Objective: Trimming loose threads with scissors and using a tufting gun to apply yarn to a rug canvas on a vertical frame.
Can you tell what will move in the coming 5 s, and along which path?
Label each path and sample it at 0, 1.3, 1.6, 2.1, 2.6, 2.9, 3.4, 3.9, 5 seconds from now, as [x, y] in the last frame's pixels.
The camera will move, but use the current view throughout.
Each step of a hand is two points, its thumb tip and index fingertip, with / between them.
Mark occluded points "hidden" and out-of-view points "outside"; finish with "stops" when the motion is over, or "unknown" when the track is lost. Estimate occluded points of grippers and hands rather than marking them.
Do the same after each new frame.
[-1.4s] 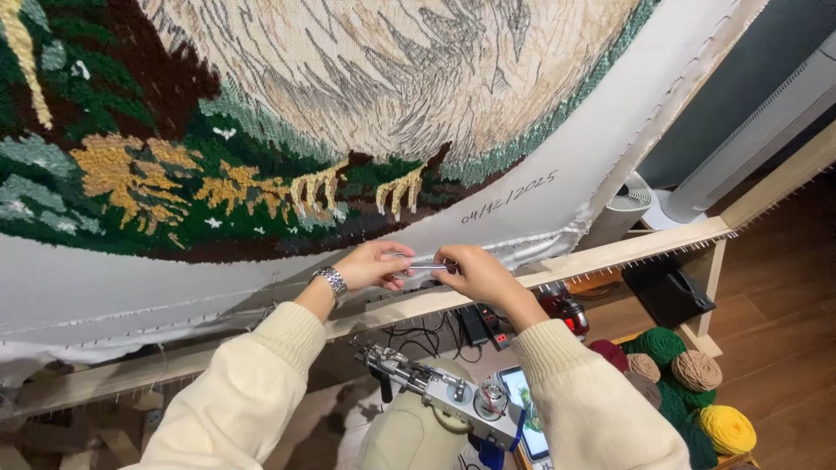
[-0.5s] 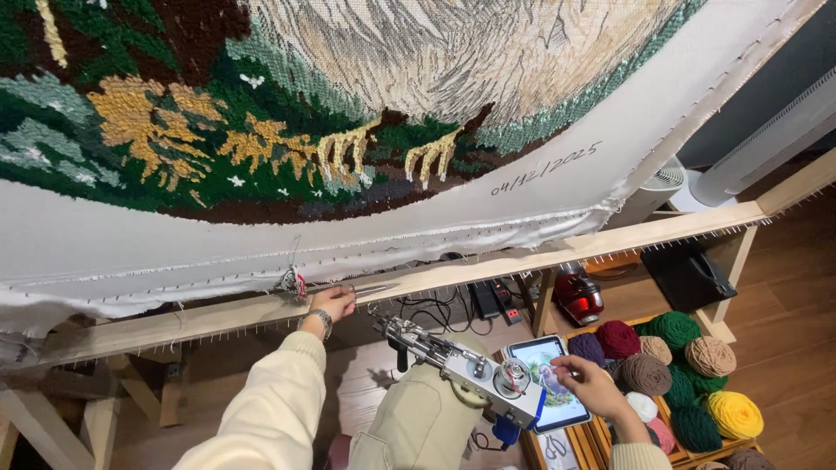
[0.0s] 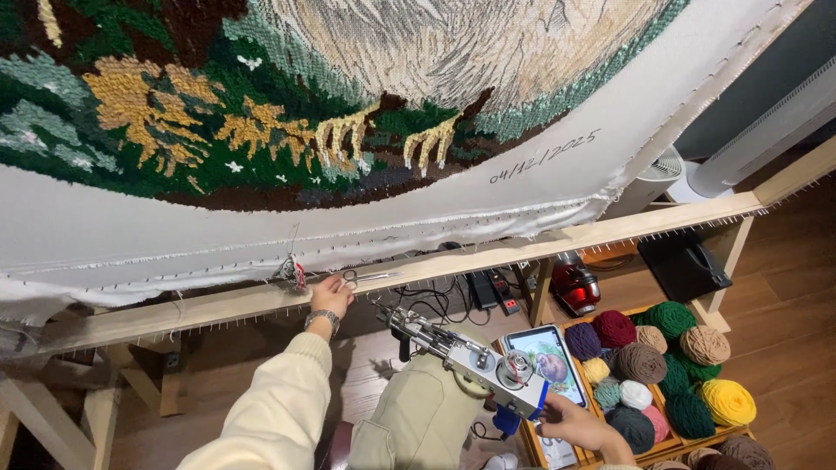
silver and blue tufting gun: [473, 362] [526, 316] [554, 327] [607, 304] [628, 275] [639, 270] [641, 249] [624, 237] [569, 198]
left hand: [351, 287]/[340, 275] [449, 277]/[434, 255] [448, 278]/[458, 257] [497, 264]/[496, 260] [514, 251]/[512, 252] [535, 244]/[519, 224] [536, 203]/[519, 208] [525, 198]/[512, 203] [502, 171]/[489, 165]
right hand: [535, 426]/[520, 396] [534, 359]/[546, 350] [551, 354]/[558, 350] [592, 339]/[600, 329] [609, 319]/[620, 308] [619, 326]/[620, 305] [597, 307]/[607, 298] [589, 296]/[596, 290] [551, 253]/[544, 252]

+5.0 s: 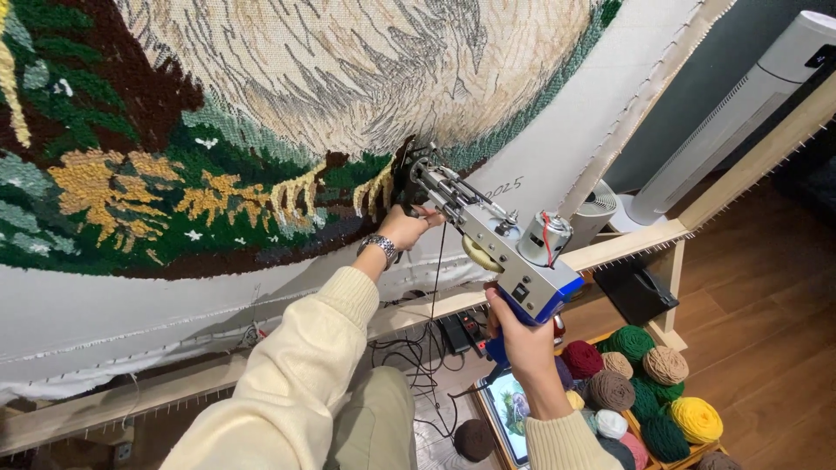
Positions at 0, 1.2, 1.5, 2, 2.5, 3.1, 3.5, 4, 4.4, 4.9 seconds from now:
silver and blue tufting gun: [491, 240] [497, 243] [497, 243] [498, 237] [503, 231] [535, 260] [552, 273] [531, 269] stops
left hand: [446, 221]/[434, 217] [447, 226]/[435, 223] [447, 226]/[435, 222] [447, 221]/[437, 214] [448, 212]/[438, 206] [479, 237]/[478, 243] [492, 246]/[486, 250] [474, 259]/[471, 260] stops
right hand: [489, 290]/[484, 290] [525, 290]/[505, 299] [523, 289]/[503, 298] [525, 286]/[505, 306] [536, 279]/[517, 297] [572, 326]/[550, 316] [594, 347]/[557, 331] [565, 335]/[556, 333] [564, 332]/[556, 323] [568, 333]/[554, 340]

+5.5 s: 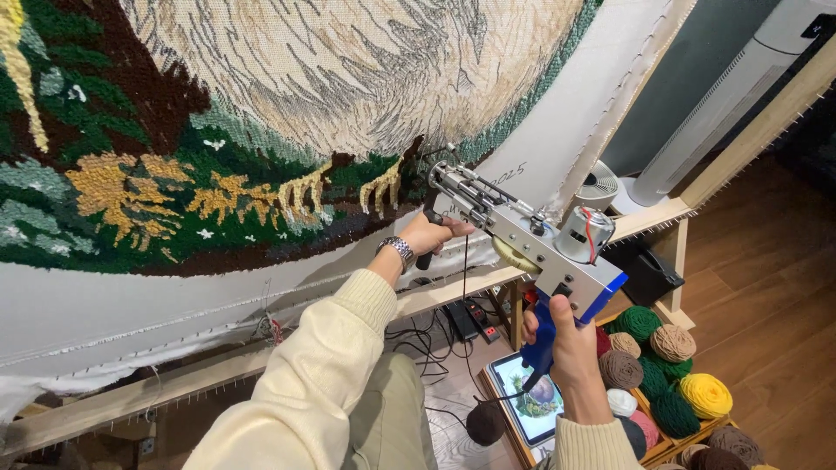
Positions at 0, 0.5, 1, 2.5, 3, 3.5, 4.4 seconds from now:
silver and blue tufting gun: [521, 239] [498, 227] [505, 225] [563, 257] [591, 263] [558, 264] [525, 275]
left hand: [474, 228]/[462, 234] [458, 213]/[447, 207] [460, 210]/[446, 201] [498, 226]/[497, 229] [433, 196]/[437, 156] [422, 163]/[418, 130] [439, 263]/[446, 248]
right hand: [555, 296]/[552, 298] [520, 268]/[516, 277] [530, 272]/[514, 276] [603, 332]/[565, 324] [619, 344]/[582, 332] [588, 337]/[570, 310] [553, 330]/[549, 331]

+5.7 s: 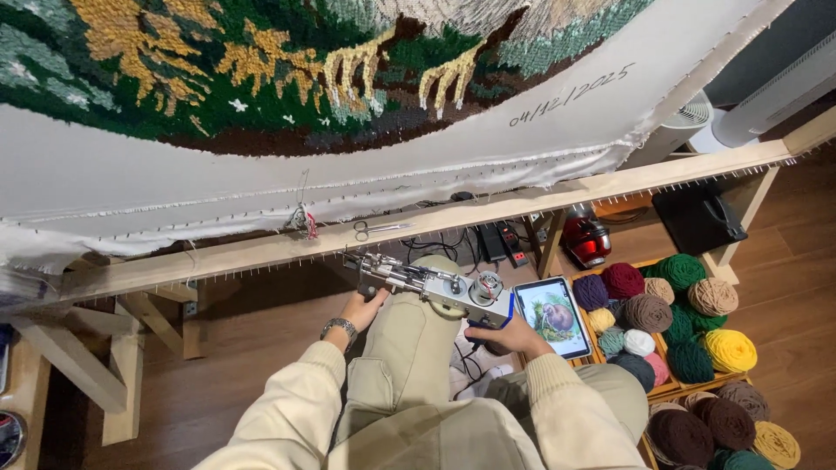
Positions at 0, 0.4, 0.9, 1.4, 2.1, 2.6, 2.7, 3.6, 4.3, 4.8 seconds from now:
small metal scissors: [379, 228] [379, 228] [379, 228] [380, 230] [377, 213] [509, 145] [558, 118] [576, 48] [589, 34] [572, 35]
left hand: [389, 290]/[384, 297] [357, 312]/[348, 286] [357, 246]/[357, 239] [361, 248]/[362, 247] [371, 201]/[375, 199] [461, 124]/[463, 114] [463, 100]/[463, 94] [507, 16]/outside stops
right hand: [465, 339]/[471, 295] [476, 350]/[476, 307] [540, 314]/[522, 293] [506, 235]/[497, 224] [456, 210]/[451, 202] [487, 160]/[485, 157] [512, 123]/[504, 129] [534, 4]/outside outside [530, 0]/outside

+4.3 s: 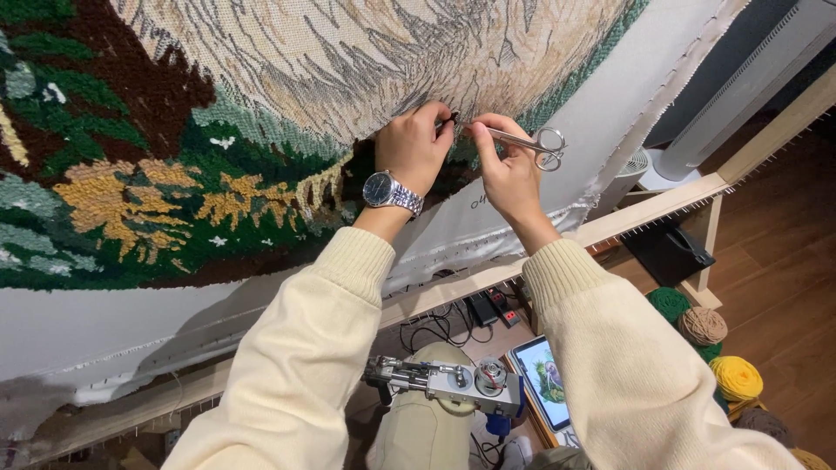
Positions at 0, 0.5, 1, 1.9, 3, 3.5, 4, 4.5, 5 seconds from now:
small metal scissors: [520, 141] [506, 142] [513, 139] [514, 143] [510, 137] [511, 139] [513, 139] [508, 136] [484, 245]
left hand: [450, 126]/[446, 118] [449, 129]/[447, 118] [449, 128]/[444, 118] [450, 126]/[444, 120] [446, 132]/[444, 121] [447, 123]/[442, 121] [446, 131]/[440, 120] [444, 133]/[441, 120] [446, 166]/[445, 158]
right hand: [476, 123]/[471, 121] [464, 125]/[465, 116] [471, 123]/[467, 120] [472, 124]/[467, 120] [469, 121]/[466, 119] [472, 120]/[466, 117] [476, 120]/[468, 119] [468, 119]/[465, 118] [487, 238]/[489, 244]

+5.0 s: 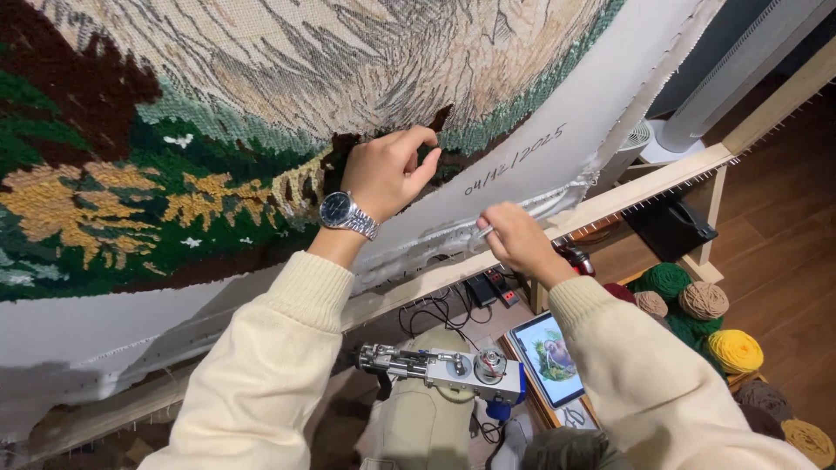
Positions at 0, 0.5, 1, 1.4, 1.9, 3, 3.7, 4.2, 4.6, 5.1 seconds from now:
small metal scissors: [481, 232] [457, 274] [453, 267] [455, 268] [455, 268] hidden hidden hidden hidden hidden
silver and blue tufting gun: [452, 369] [452, 369] [452, 369] [452, 369] [464, 392] [593, 329] [638, 276] [632, 249] [605, 227] [592, 216]
left hand: [436, 153]/[435, 144] [360, 261]/[360, 260] [283, 343]/[291, 347] [373, 393]/[365, 378] [389, 387]/[396, 397] [484, 296]/[489, 292] [517, 272]/[470, 289] [505, 239]/[495, 224] [484, 217]/[484, 215] [478, 212]/[482, 220]
right hand: [484, 226]/[486, 231] [474, 274]/[475, 270] [481, 278]/[469, 255] [539, 393]/[515, 354] [480, 427]/[487, 393] [601, 390]/[616, 369] [642, 333]/[645, 350] [638, 319]/[634, 325] [613, 298]/[620, 292] [600, 290]/[607, 290]

